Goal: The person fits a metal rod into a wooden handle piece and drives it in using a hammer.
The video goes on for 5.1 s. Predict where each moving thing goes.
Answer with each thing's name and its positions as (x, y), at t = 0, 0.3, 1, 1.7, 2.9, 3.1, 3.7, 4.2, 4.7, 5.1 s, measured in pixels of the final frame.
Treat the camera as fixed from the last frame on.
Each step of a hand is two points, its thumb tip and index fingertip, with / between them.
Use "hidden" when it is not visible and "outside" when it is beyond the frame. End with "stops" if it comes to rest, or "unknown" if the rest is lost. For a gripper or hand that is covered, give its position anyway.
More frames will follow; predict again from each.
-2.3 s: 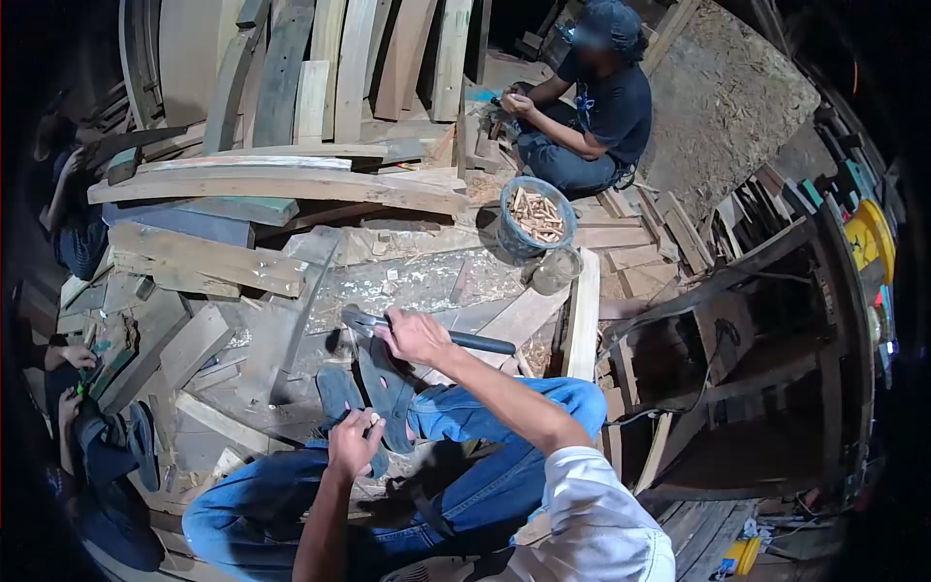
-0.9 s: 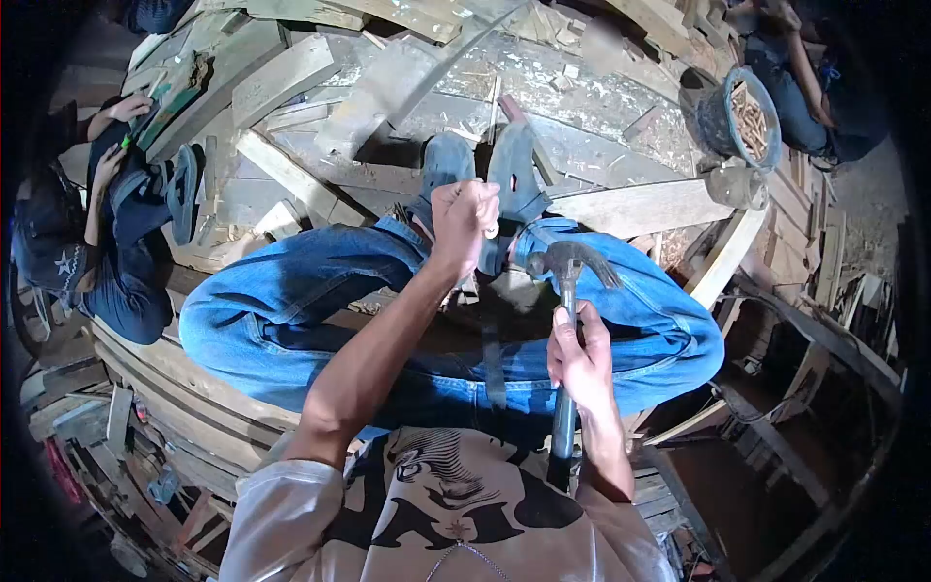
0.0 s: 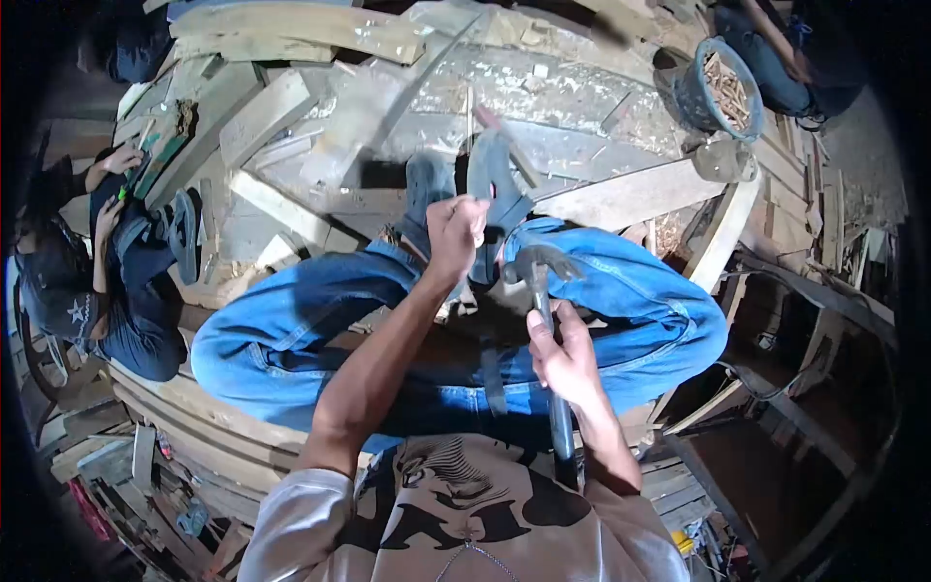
claw hammer: (550, 338) (552, 336) (566, 339) (520, 331) (525, 285) (513, 291) (506, 299) (518, 312) stops
wooden handle: (474, 237) (479, 241) (489, 249) hidden hidden hidden hidden (474, 246) stops
left hand: (475, 205)/(467, 229) (503, 217)/(486, 238) (503, 238)/(483, 249) (497, 257)/(498, 250) (500, 244)/(495, 240) (495, 247)/(488, 244) (502, 251)/(499, 241) (494, 244)/(487, 236) (485, 238)/(482, 237) (486, 235)/(484, 233)
right hand: (531, 315)/(535, 320) (534, 309)/(535, 311) (550, 317)/(549, 323) (501, 301)/(502, 319) (510, 301)/(509, 283) (493, 308)/(505, 296) (492, 308)/(496, 321) (518, 291)/(506, 329) (501, 286)/(506, 300) (500, 288)/(498, 285)

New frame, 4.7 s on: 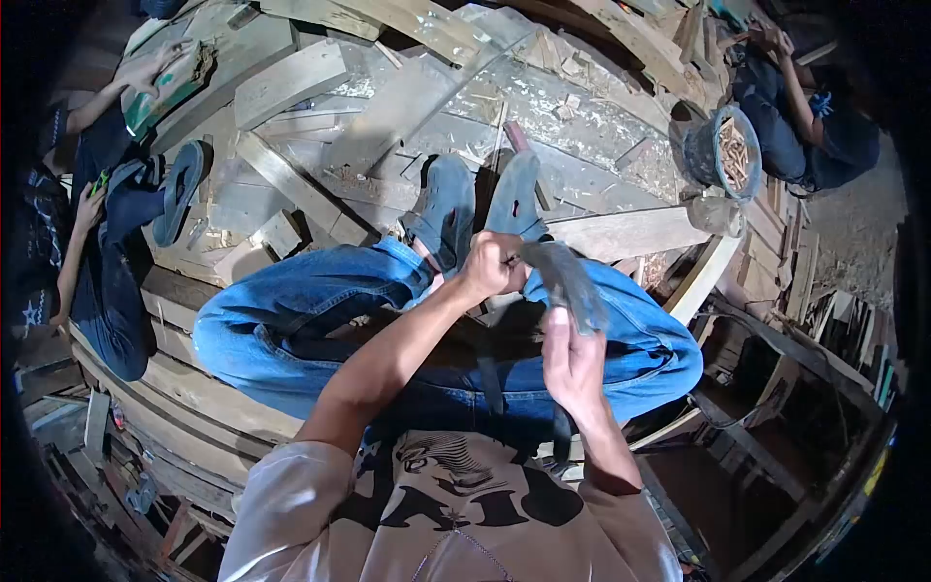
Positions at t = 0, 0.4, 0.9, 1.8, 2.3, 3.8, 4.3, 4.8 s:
right hand: (559, 312)/(551, 322) (552, 312)/(545, 308) (566, 318)/(551, 338) (577, 317)/(566, 344) (534, 305)/(532, 314) (559, 314)/(551, 316) (536, 302)/(534, 298) (550, 311)/(549, 294)

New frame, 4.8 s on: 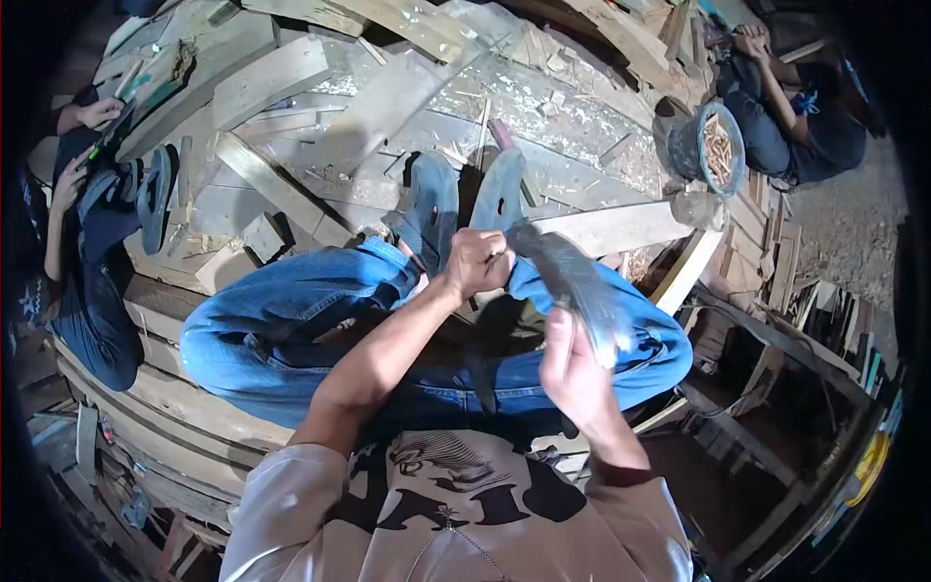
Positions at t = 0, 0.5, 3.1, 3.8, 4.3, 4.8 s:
claw hammer: (570, 327) (567, 323) (572, 339) (611, 158) (576, 209) (584, 216)
wooden handle: (490, 260) hidden (485, 259) (469, 242) (455, 236) (521, 236)
left hand: (502, 250)/(504, 252) (504, 247)/(497, 256) (500, 256)/(490, 263) (489, 263)/(477, 232) (475, 237)/(474, 237) (525, 242)/(515, 233)
right hand: (547, 315)/(545, 297) (545, 310)/(542, 292) (541, 347)/(537, 323) (593, 141)/(608, 155) (566, 194)/(578, 194) (617, 131)/(616, 132)

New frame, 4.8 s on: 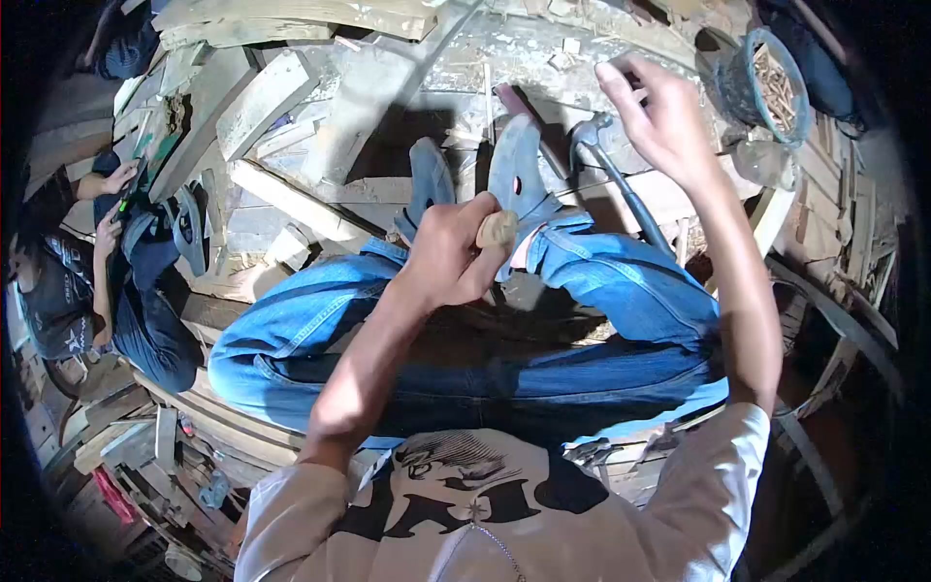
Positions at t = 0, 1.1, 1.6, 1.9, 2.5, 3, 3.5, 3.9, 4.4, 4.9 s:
wooden handle: (496, 236) (362, 359) (380, 351) (340, 349) (369, 398) (387, 400) (387, 390) (390, 378) (379, 351) (381, 336)
thin metal rod: (498, 295) (497, 425) (515, 398) (515, 437) (511, 548) (453, 537) (462, 520) (472, 513) (505, 476) (542, 402)
left hand: (501, 243)/(488, 233) (434, 370)/(410, 356) (455, 365)/(443, 350) (382, 359)/(381, 347) (403, 402)/(373, 394) (417, 406)/(399, 392) (419, 396)/(397, 386) (423, 385)/(398, 375) (435, 365)/(408, 355) (462, 355)/(441, 344)
right hand: (603, 73)/(612, 74) (544, 462)/(541, 439) (562, 436)/(541, 388) (658, 346)/(646, 318) (488, 539)/(493, 539) (446, 523)/(421, 532) (459, 513)/(444, 515) (464, 507)/(449, 503) (500, 465)/(489, 473) (579, 419)/(562, 405)

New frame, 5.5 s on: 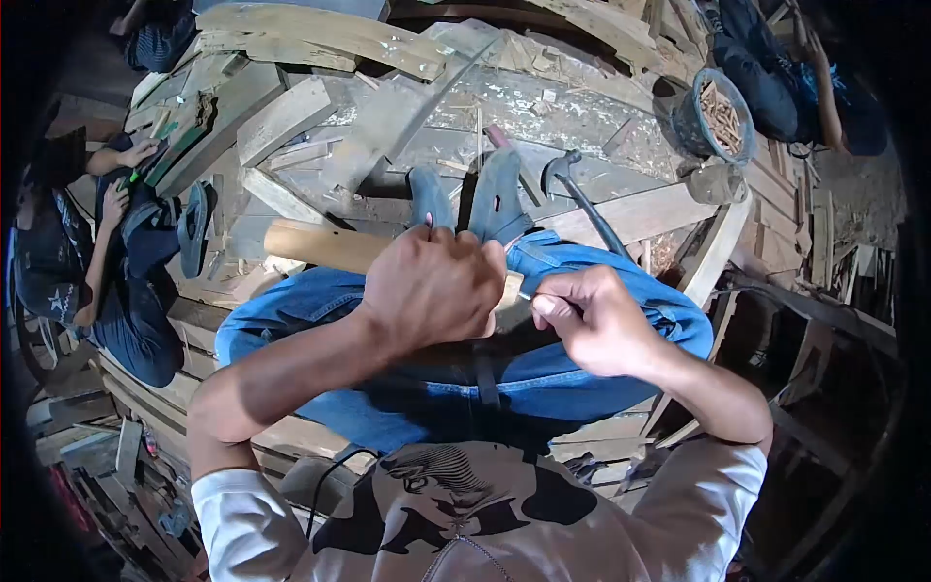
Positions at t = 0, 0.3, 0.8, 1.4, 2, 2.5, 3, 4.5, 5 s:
wooden handle: (393, 259) (389, 256) (404, 286) (385, 264) (458, 258) (483, 251) (483, 250) (479, 256) hidden
thin metal rod: (532, 298) (523, 288) (516, 278) (513, 283) (566, 268) (501, 263) (493, 260) (488, 275) hidden
left hand: (476, 282)/(465, 265) (471, 277)/(457, 265) (466, 300)/(452, 294) (465, 282)/(447, 274) (499, 270)/(493, 257) (496, 256)/(495, 240) (499, 257)/(497, 240) (474, 274)/(471, 232) (475, 280)/(483, 267)
right hand: (549, 309)/(548, 316) (542, 317)/(539, 305) (551, 293)/(547, 277) (524, 298)/(533, 323) (566, 272)/(574, 269) (493, 266)/(492, 256) (486, 260)/(483, 250) (485, 277)/(480, 265) (481, 280)/(483, 275)

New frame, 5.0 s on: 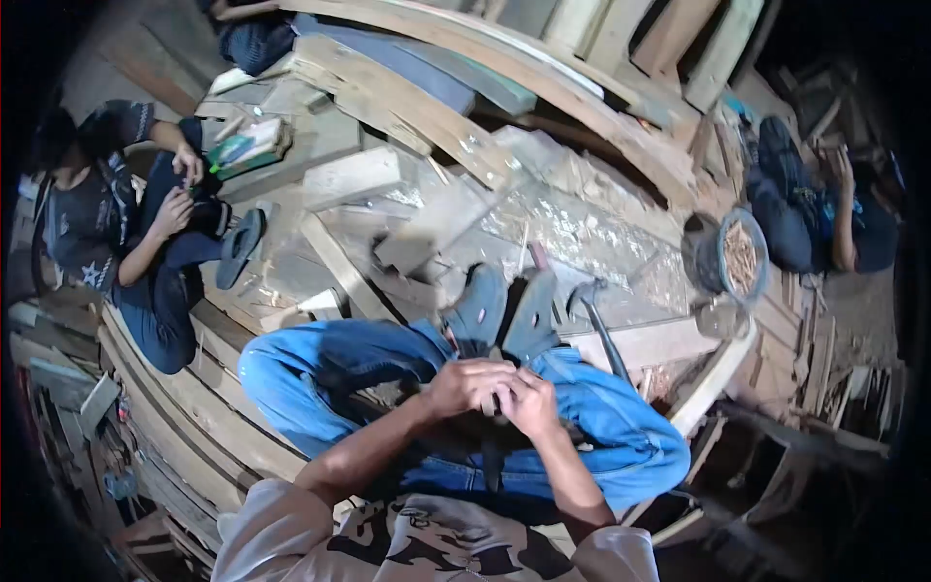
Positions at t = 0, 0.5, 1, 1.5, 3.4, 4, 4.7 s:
claw hammer: (602, 332) (605, 340) (616, 336) (639, 341) hidden (547, 457) (562, 433)
thin metal rod: hidden hidden hidden hidden hidden (498, 379) (515, 361)
right hand: (500, 386)/(502, 382) (589, 331)/(607, 328) (604, 327)/(616, 324) (634, 345)/(632, 358) unknown

